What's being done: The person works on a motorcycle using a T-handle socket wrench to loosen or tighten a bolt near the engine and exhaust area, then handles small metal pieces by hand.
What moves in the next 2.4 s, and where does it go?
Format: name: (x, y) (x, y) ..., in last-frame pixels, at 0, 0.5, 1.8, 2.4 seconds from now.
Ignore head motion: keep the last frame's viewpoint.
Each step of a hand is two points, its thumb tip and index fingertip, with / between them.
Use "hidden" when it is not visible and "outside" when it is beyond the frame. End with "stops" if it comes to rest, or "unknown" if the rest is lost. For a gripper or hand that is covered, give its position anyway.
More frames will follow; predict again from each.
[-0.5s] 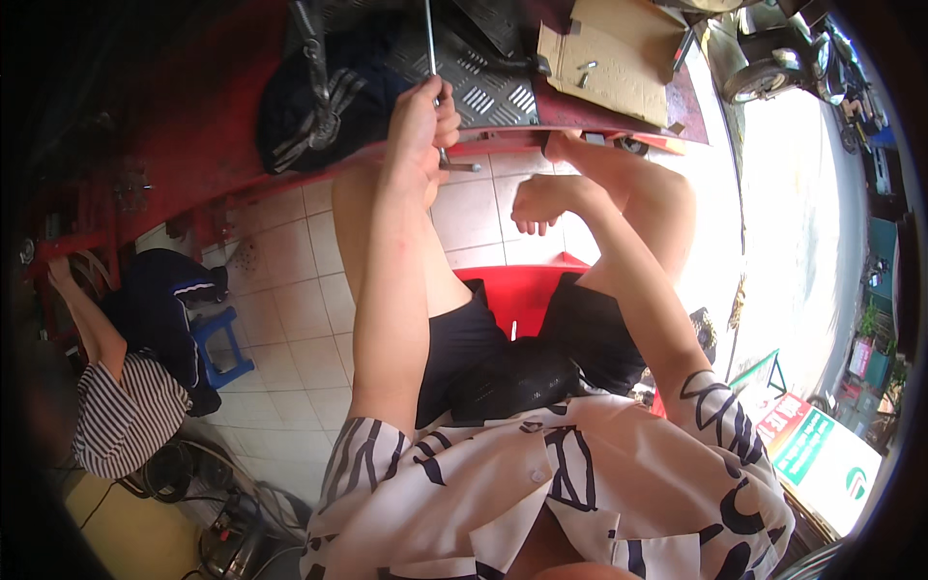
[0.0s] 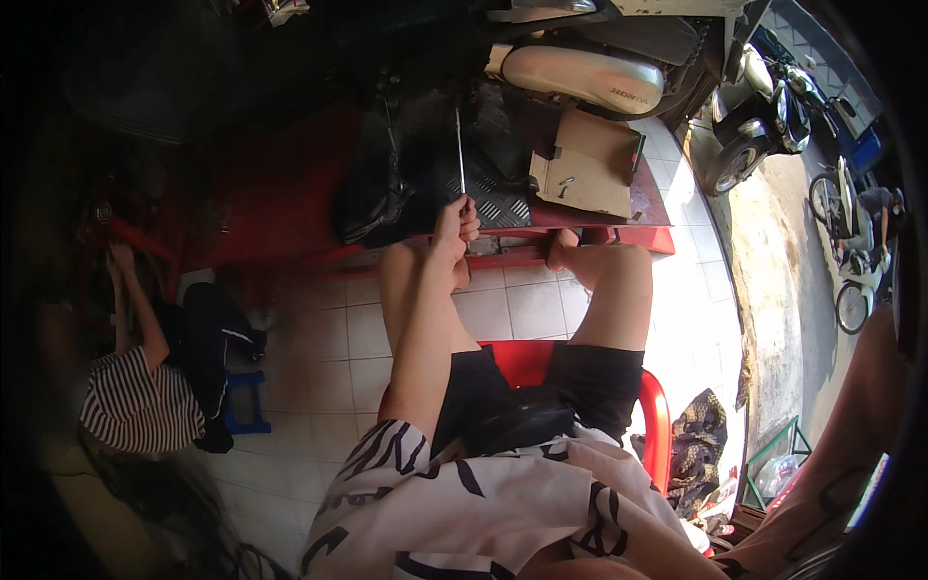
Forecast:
metal T-handle socket wrench: (463, 177) (460, 190) (500, 198) (528, 202)
left hand: (466, 194)/(468, 206) (461, 203)/(465, 216) (525, 213)/(530, 214) (549, 218)/(550, 228)
right hand: (696, 105)/(673, 96) (691, 102)/(680, 100) (557, 302)/(543, 270) (559, 274)/(567, 269)

